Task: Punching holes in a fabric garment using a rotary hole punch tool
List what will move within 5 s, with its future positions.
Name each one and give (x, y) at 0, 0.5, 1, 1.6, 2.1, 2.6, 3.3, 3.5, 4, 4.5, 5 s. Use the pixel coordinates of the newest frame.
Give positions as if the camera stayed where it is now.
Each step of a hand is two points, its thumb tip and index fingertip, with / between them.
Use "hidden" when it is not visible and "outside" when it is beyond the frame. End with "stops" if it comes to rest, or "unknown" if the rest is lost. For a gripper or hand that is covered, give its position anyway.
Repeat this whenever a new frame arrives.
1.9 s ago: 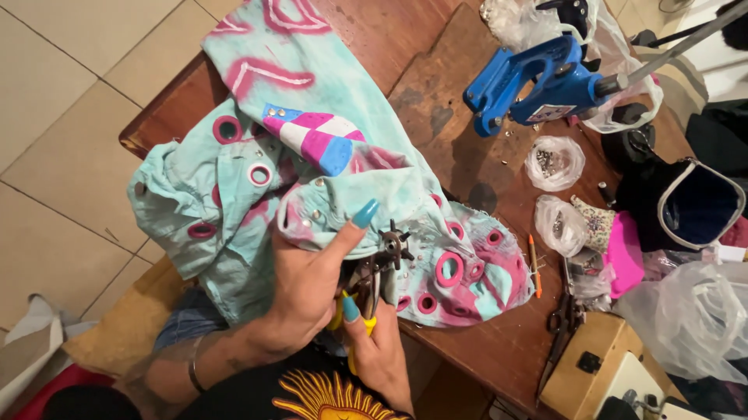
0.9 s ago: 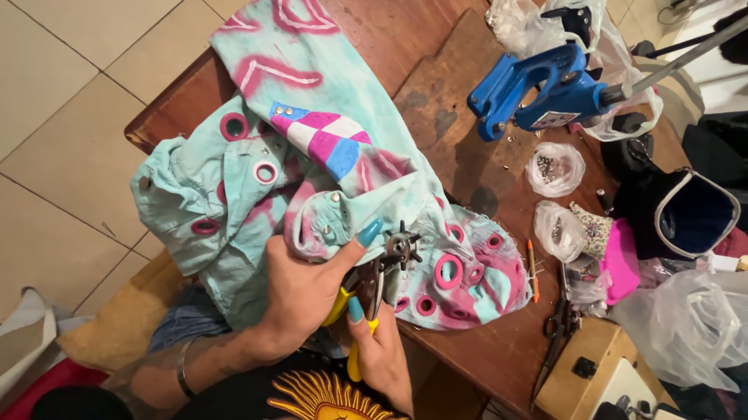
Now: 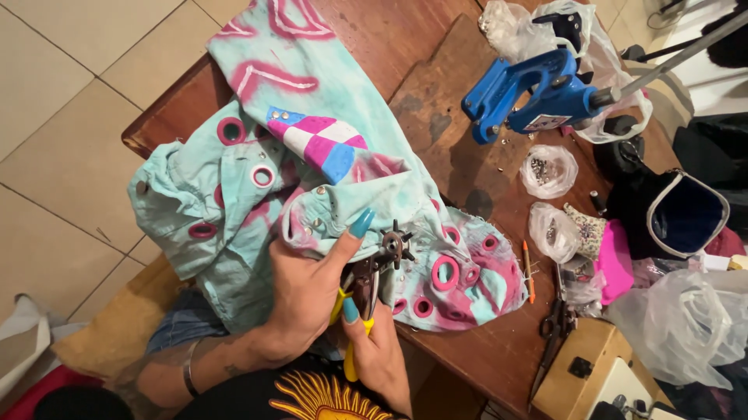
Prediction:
yellow-handled rotary hole punch: (374, 274) (373, 271) (377, 273) (376, 272) (377, 274) (386, 278) (384, 275) (390, 274) stops
mint and pink garment with grommets: (316, 189) (316, 187) (316, 187) (315, 187) (315, 189) (330, 184) stops
left hand: (360, 223)/(350, 202) (362, 222)/(352, 194) (366, 219)/(331, 191) (364, 222)/(334, 198) (367, 223)/(324, 192) (385, 217)/(335, 180) (376, 221)/(308, 193) (365, 236)/(309, 240) (362, 228)/(305, 211) (388, 231)/(360, 195) (374, 222)/(334, 196)
right hand: (348, 305)/(347, 326) (348, 302)/(350, 326) (351, 304)/(347, 318) (348, 301)/(343, 312) (350, 297)/(353, 314) (341, 337)/(339, 292) (363, 310)/(360, 317) (368, 307)/(363, 321) (367, 302)/(348, 306) (367, 303)/(353, 317) (371, 304)/(351, 312)

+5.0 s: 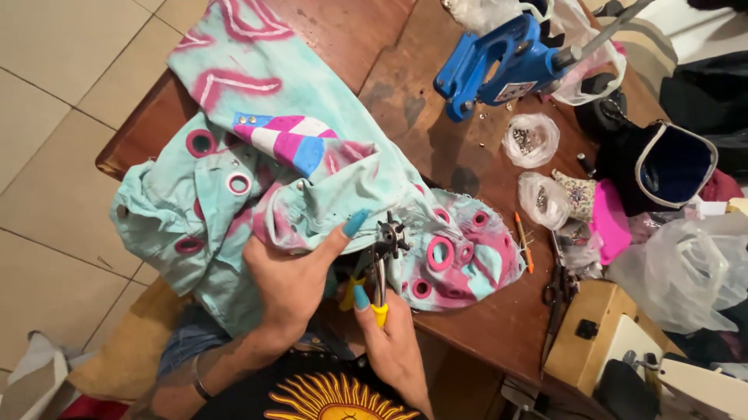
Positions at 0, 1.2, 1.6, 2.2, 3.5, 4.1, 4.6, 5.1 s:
mint and pink garment with grommets: (302, 184) (285, 189) (284, 186) (279, 186) (274, 188) (271, 190) (276, 185) (284, 188)
left hand: (347, 215)/(305, 194) (353, 223)/(327, 194) (353, 229)/(319, 192) (349, 235)/(295, 179) (339, 228)/(267, 184) (328, 241)/(319, 227) (337, 245)/(321, 209) (341, 252)/(304, 185)
right hand: (357, 295)/(342, 306) (354, 300)/(351, 314) (357, 298)/(351, 313) (361, 296)/(348, 300) (349, 296)/(355, 316) (348, 302)/(348, 309) (350, 296)/(332, 303) (357, 297)/(329, 300)

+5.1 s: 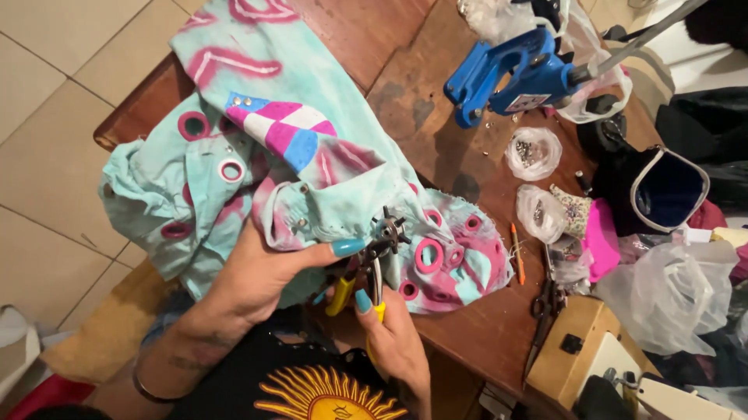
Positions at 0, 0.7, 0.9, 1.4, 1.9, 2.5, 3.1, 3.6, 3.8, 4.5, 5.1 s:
left hand: (347, 249)/(314, 178) (348, 245)/(346, 221) (352, 225)/(335, 195) (341, 230)/(322, 206) (335, 250)/(305, 241) (340, 256)/(321, 270) (345, 257)/(337, 231) (336, 257)/(314, 231) (341, 256)/(326, 226) (352, 227)/(304, 180) (335, 247)/(309, 243)
right hand: (359, 296)/(327, 298) (353, 296)/(341, 312) (344, 297)/(355, 325) (349, 302)/(358, 327) (348, 302)/(320, 315) (352, 297)/(320, 309) (340, 288)/(356, 324) (350, 292)/(331, 298) (354, 289)/(326, 290) (346, 290)/(352, 322) (346, 287)/(326, 297)

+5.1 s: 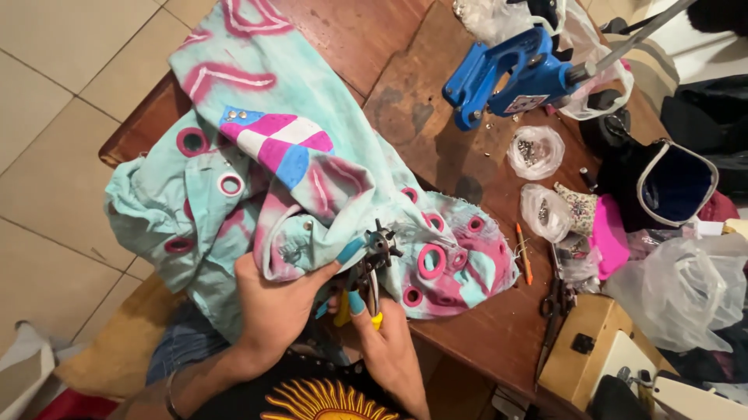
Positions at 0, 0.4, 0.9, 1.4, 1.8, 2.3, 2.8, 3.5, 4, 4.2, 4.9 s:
yellow-handled rotary hole punch: (369, 273) (372, 281) (373, 273) (362, 279) (359, 279) (373, 277) (368, 275) (366, 271) (362, 272) (363, 272) (354, 281)
left hand: (338, 256)/(312, 254) (341, 256)/(323, 219) (334, 272)/(332, 236) (332, 248)/(278, 204) (329, 255)/(307, 259) (331, 262)/(302, 257) (331, 265)/(291, 283) (332, 261)/(313, 207) (327, 257)/(294, 188) (328, 260)/(298, 199) (330, 247)/(265, 203)
right hand: (350, 297)/(331, 307) (353, 302)/(344, 318) (356, 296)/(341, 315) (344, 297)/(342, 286) (338, 302)/(320, 316) (358, 301)/(361, 317) (350, 298)/(332, 309) (356, 297)/(329, 301) (347, 297)/(328, 317) (346, 298)/(329, 306) (326, 298)/(359, 332)

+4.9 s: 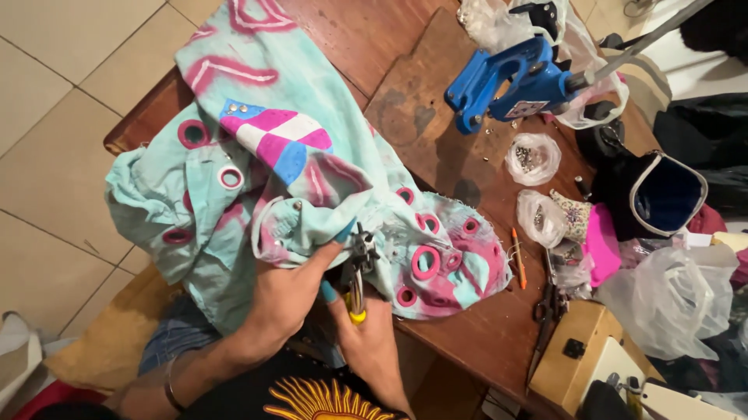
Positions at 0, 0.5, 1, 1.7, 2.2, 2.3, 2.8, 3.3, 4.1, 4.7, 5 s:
yellow-handled rotary hole punch: (355, 275) (369, 267) (371, 259) (375, 265) (374, 263) (372, 263) (373, 264) (376, 264) (371, 269) stops
left hand: (335, 240)/(273, 195) (345, 249)/(307, 285) (339, 256)/(323, 270) (342, 242)/(277, 197) (345, 244)/(331, 231) (342, 248)/(330, 252) (345, 242)/(333, 213) (341, 242)/(344, 220) (353, 224)/(347, 194) (342, 230)/(316, 197) (347, 247)/(281, 207)
right hand: (328, 292)/(359, 326) (353, 290)/(346, 301) (349, 280)/(331, 308) (355, 286)/(336, 296) (359, 285)/(359, 308) (355, 285)/(342, 303) (357, 286)/(334, 291) (362, 287)/(337, 299) (353, 289)/(353, 319) (357, 294)/(345, 307) (356, 293)/(342, 304)

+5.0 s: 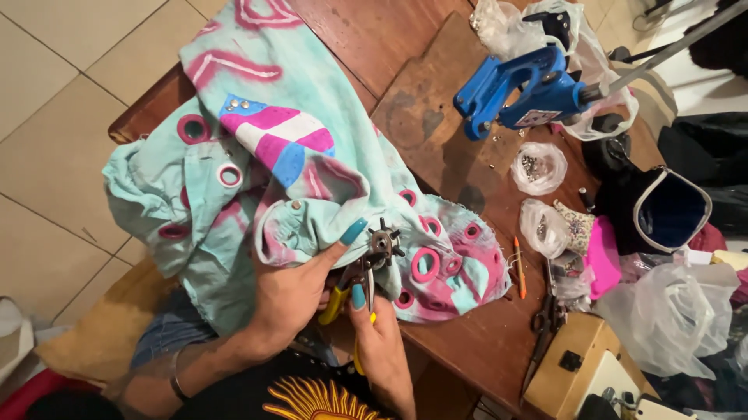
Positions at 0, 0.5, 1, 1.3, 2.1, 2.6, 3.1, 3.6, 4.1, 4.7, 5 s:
yellow-handled rotary hole punch: (367, 272) (374, 268) (372, 270) (370, 269) (369, 268) (364, 269) (362, 280) (361, 276) (372, 278) (385, 267) (434, 262)
mint and pink garment with grommets: (292, 186) (296, 183) (292, 184) (293, 184) (289, 185) (290, 184) (291, 186) (289, 186) (287, 186) (292, 181) (316, 174)
left hand: (350, 247)/(285, 203) (343, 255)/(302, 240) (335, 252)/(285, 233) (336, 256)/(289, 237) (340, 252)/(310, 221) (333, 251)/(271, 194) (353, 245)/(348, 221) (333, 248)/(334, 241) (352, 241)/(278, 185) (355, 247)/(344, 212) (425, 239)/(408, 198)
right hand: (356, 295)/(341, 305) (361, 288)/(333, 296) (363, 293)/(357, 306) (357, 290)/(330, 296) (351, 291)/(331, 300) (335, 287)/(332, 319) (341, 296)/(340, 329) (342, 295)/(323, 317) (356, 297)/(355, 320) (358, 282)/(356, 311) (387, 258)/(400, 247)

